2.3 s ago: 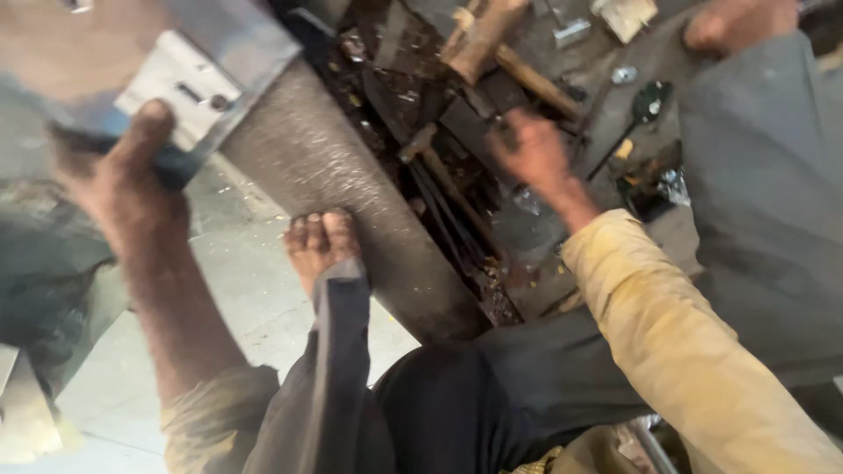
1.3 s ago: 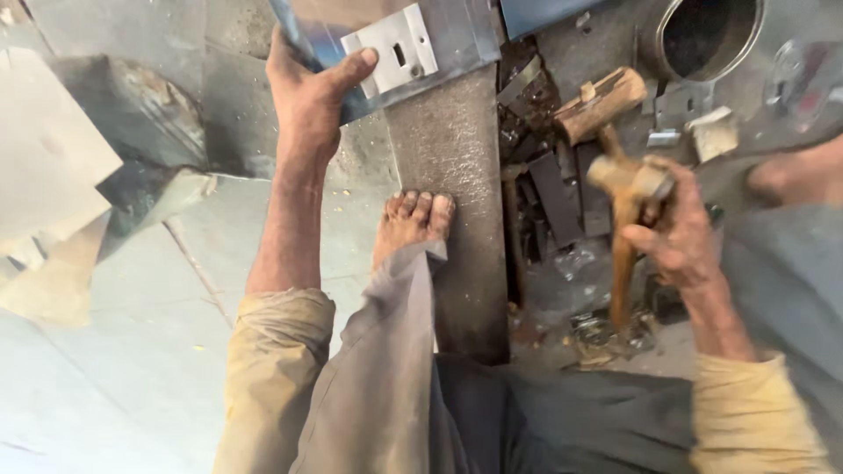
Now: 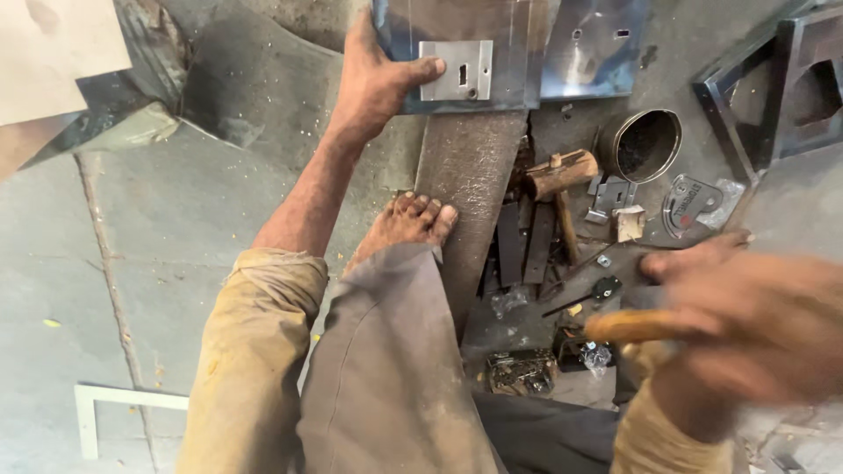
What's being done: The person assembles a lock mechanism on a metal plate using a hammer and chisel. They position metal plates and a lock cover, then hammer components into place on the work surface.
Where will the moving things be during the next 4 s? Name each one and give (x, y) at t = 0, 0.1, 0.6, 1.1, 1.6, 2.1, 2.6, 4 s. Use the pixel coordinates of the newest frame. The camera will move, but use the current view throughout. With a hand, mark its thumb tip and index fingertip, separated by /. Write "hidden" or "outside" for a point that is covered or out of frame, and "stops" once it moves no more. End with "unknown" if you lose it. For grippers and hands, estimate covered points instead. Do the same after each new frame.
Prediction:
large steel sheet with keyhole plate: (458, 33) (451, 31) (434, 21) (447, 8) (449, 28) stops
steel hammer with wooden handle: (685, 324) (712, 305) (510, 305) (498, 321) (498, 321) (498, 321) (498, 321) (554, 331)
left hand: (438, 64)/(410, 17) (436, 67)/(409, 13) (429, 67)/(389, 11) (429, 113)/(420, 40) (428, 111)/(420, 39) (427, 111)/(418, 37) (429, 108)/(418, 34) (436, 105)/(435, 32)
right hand: (594, 233)/(651, 170) (563, 211)/(614, 147) (503, 302)/(516, 254) (462, 108)/(477, 78) (519, 288)/(499, 288) (496, 343)/(490, 333) (492, 340)/(488, 334) (538, 364)/(543, 356)

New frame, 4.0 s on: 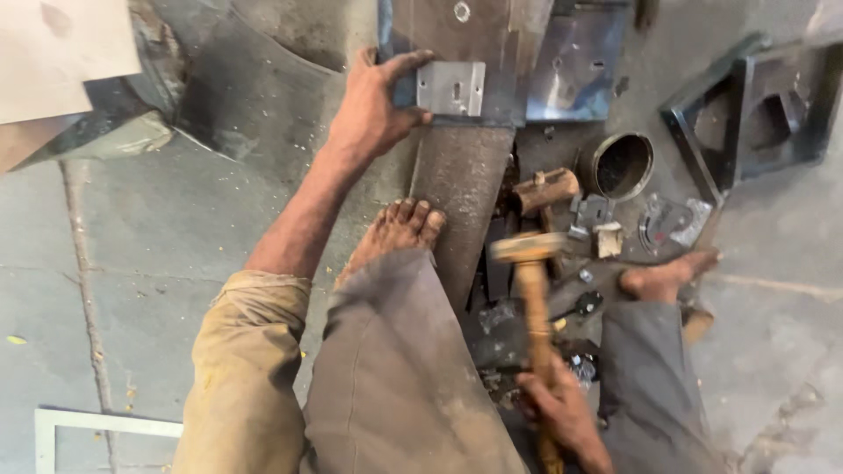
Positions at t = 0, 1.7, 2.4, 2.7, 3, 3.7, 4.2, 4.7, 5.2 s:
large steel sheet with keyhole plate: (456, 42) (454, 39) (475, 65) (471, 67) (468, 69) (463, 67) (466, 62) (461, 64) (468, 60)
steel hammer with wooden handle: (539, 336) (485, 353) (488, 353) (533, 273) (505, 183) (488, 344) (488, 344) (488, 344) (728, 297)
right hand: (523, 369)/(527, 361) (461, 127)/(475, 113) (463, 356)/(475, 325) (510, 303)/(526, 268) (489, 205)/(514, 165) (522, 231)/(523, 219) (458, 108)/(466, 86) (489, 207)/(502, 190) (569, 294)/(587, 258)

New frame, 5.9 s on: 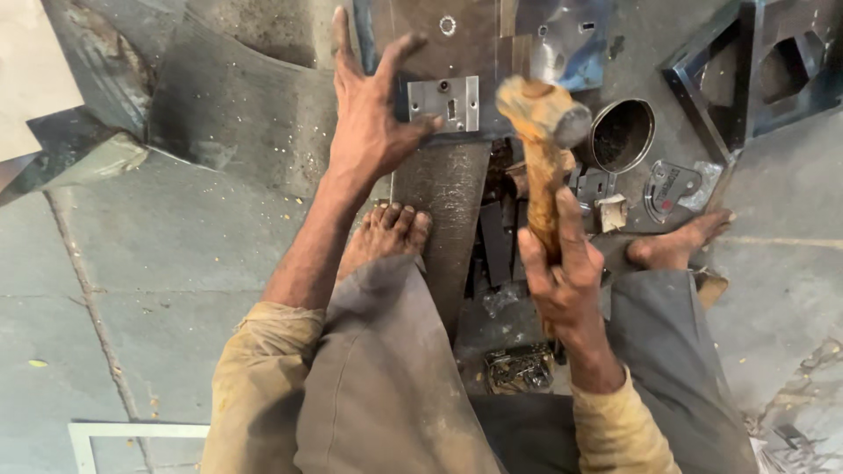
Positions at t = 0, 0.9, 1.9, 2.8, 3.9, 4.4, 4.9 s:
large steel sheet with keyhole plate: (447, 46) (447, 46) (447, 46) (447, 46) (486, 32) (470, 47) (473, 49)
steel hammer with wooden handle: (545, 198) (749, 380) (518, 319) (495, 324) stops
small dark metal nut: (444, 86) hidden hidden hidden (420, 46) (416, 104) (419, 103)
left hand: (429, 122)/(413, 42) (447, 128)/(444, 87) (414, 121)/(403, 104) (419, 114)/(406, 99) (427, 59)/(417, 49) (424, 114)/(413, 98) (423, 120)/(410, 102)
right hand: (520, 226)/(560, 177) (628, 263)/(639, 243) (504, 350)/(506, 327) (496, 341)/(490, 324) (431, 126)/(448, 103) (512, 145)/(515, 141) (514, 168)/(517, 159)

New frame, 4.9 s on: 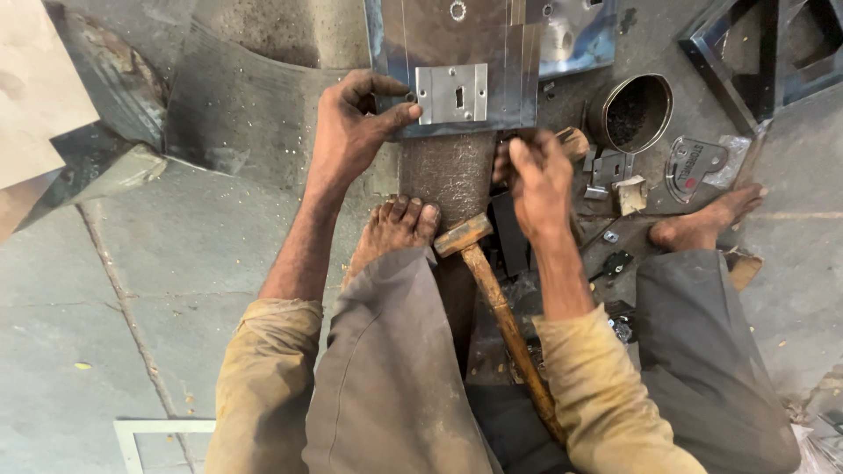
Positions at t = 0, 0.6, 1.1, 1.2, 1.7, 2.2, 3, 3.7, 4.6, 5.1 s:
steel hammer with wooden handle: (502, 317) (520, 233) (509, 275) (502, 297) (502, 306) (692, 287) (759, 358) (499, 335) (510, 333) (510, 333)
bent steel lock cover with round hole: (607, 171) (607, 171) (607, 171) (607, 171) (607, 171) (607, 171) (607, 171) hidden (611, 161) (617, 129)
small dark metal nut: (411, 96) (412, 70) (409, 72) (414, 78) (429, 95) (429, 95) (403, 69) hidden hidden hidden
left hand: (415, 113)/(402, 96) (418, 85)/(402, 61) (418, 86)/(402, 60) (426, 94)/(414, 71) (435, 120)/(430, 87) (427, 137)/(417, 54) (411, 86)/(401, 62) (410, 93)/(398, 71) (405, 127)/(393, 112) (424, 139)/(414, 118)
right hand: (514, 156)/(518, 147) (508, 269)/(530, 223) (496, 291)/(517, 247) (490, 310)/(510, 267) (491, 317)/(507, 274) (554, 249)/(584, 196) (593, 256)/(604, 225) (497, 368)/(500, 357) (570, 203)/(590, 186) (600, 186)/(604, 174)

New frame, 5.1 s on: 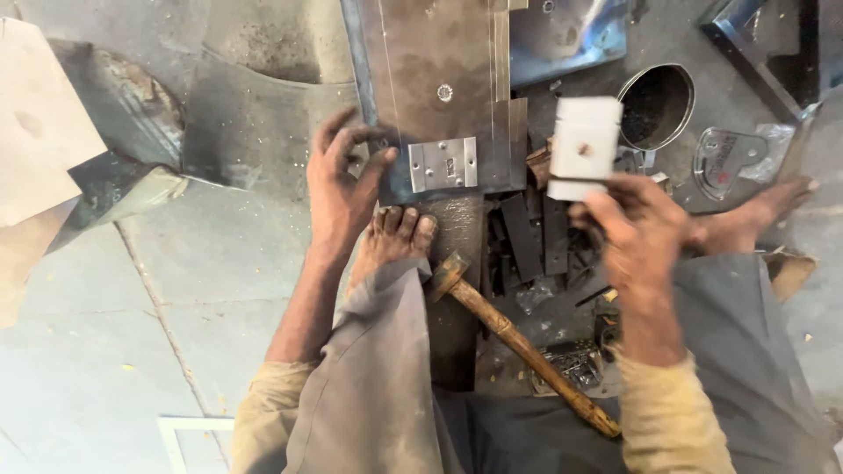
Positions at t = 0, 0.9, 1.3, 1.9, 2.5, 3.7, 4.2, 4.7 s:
bent steel lock cover with round hole: (584, 149) (437, 101) (436, 108) (437, 111) (438, 111) stops
left hand: (392, 157)/(379, 137) (420, 144)/(416, 79) (423, 148)/(417, 83) (422, 150)/(420, 81) (414, 151)/(421, 85) (414, 149)/(423, 85) (416, 151)/(426, 86) (423, 149)/(428, 85)
right hand: (591, 196)/(597, 181) (470, 146)/(492, 77) (446, 157)/(451, 81) (445, 150)/(456, 75) (454, 146)/(461, 80) (455, 150)/(466, 88) stops

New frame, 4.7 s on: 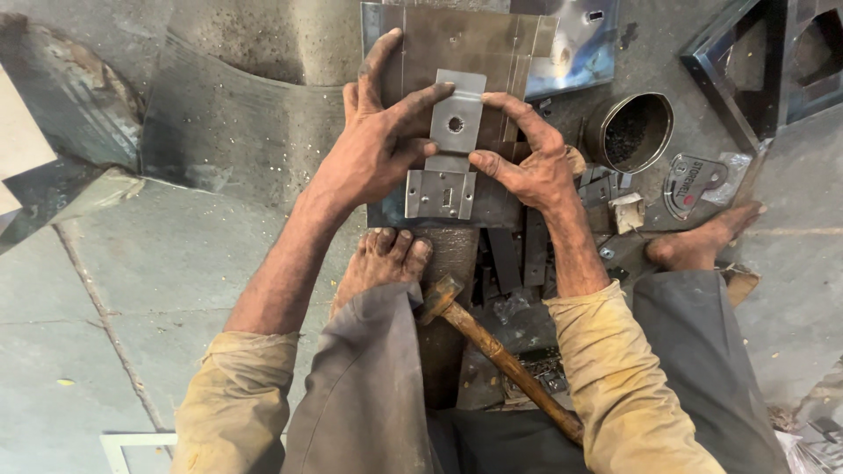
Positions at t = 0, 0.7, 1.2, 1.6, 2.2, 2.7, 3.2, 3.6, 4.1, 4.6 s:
left hand: (435, 159)/(448, 94) (452, 160)/(430, 77) (430, 165)/(433, 95) (430, 169)/(432, 99) (430, 168)/(430, 101) (431, 166)/(430, 99) (440, 160)/(414, 70) (437, 120)/(348, 40) (439, 120)/(368, 51) (439, 116)/(370, 48)
right hand: (470, 160)/(489, 100) (472, 156)/(495, 104) (489, 151)/(506, 99) stops

